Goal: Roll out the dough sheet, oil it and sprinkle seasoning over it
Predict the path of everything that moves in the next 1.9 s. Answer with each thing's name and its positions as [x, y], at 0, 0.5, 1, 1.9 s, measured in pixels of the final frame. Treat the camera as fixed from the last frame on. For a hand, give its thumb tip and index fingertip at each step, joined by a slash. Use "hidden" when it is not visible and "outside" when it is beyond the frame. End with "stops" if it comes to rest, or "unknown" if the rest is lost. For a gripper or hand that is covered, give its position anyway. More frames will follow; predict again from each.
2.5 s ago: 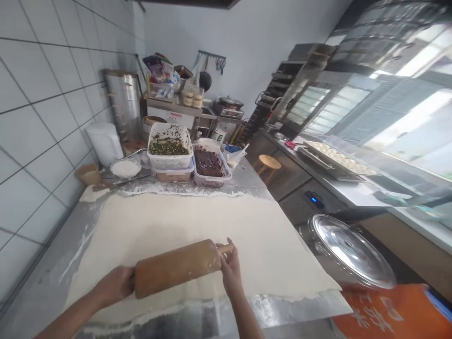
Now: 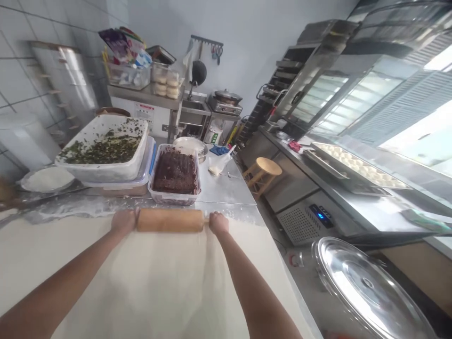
wooden rolling pin: [171, 220] [162, 268] [213, 279] [254, 291]
left hand: [138, 211]/[132, 220] [119, 258]/[123, 253] [169, 265]/[165, 276] [216, 264]/[214, 268]
right hand: [213, 221]/[211, 220] [225, 273]/[218, 267] [265, 274]/[259, 277] [312, 295]/[308, 298]

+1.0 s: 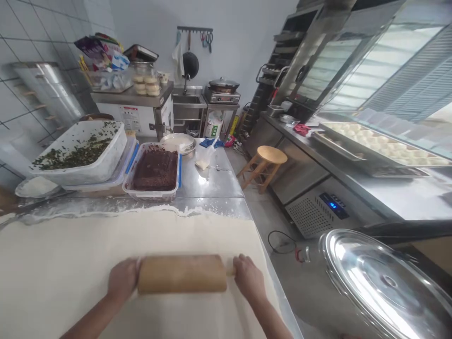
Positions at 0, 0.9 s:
wooden rolling pin: [182, 274] [225, 287]
left hand: [136, 260]/[136, 271] [186, 260]/[188, 264]
right hand: [239, 270]/[234, 272] [293, 293]/[288, 296]

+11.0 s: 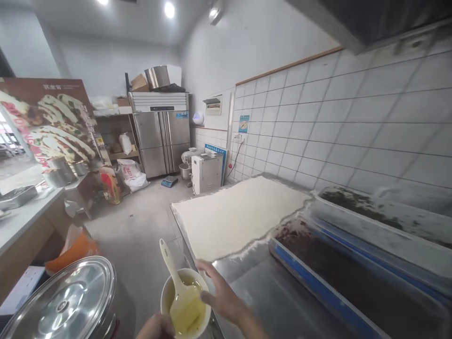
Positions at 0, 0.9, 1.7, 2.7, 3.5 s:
small white bowl of oil: hidden [179, 182] [201, 170] [250, 182] [256, 194]
white pastry brush: hidden [181, 172] [203, 167] [228, 203] [214, 214]
right hand: [200, 296]/[194, 262] [183, 169]/[184, 171] [205, 165]/[205, 168] [226, 200]/[225, 206] [213, 210]/[211, 215]

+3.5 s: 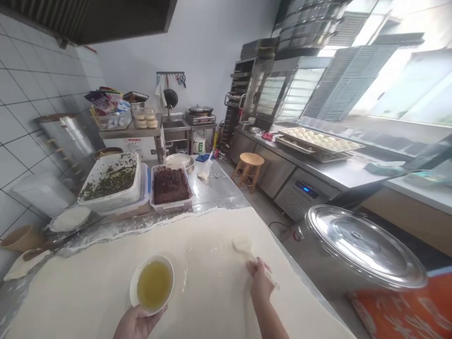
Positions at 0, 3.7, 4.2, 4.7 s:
small white bowl of oil: [153, 284] hidden [178, 310] [169, 312]
white pastry brush: [253, 258] [286, 298] [211, 317] [254, 313]
right hand: [258, 258]/[257, 260] [297, 298]/[293, 297] [221, 311]/[216, 309] [276, 318]/[263, 309]

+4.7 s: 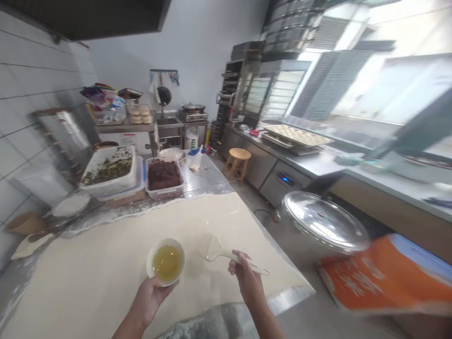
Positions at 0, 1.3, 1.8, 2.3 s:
small white bowl of oil: [166, 262] hidden [149, 268] [142, 272]
white pastry brush: [229, 255] [214, 279] [194, 254] [182, 226]
right hand: [242, 255]/[235, 253] [232, 271]/[227, 275] [201, 247]/[197, 251] [187, 223]/[184, 225]

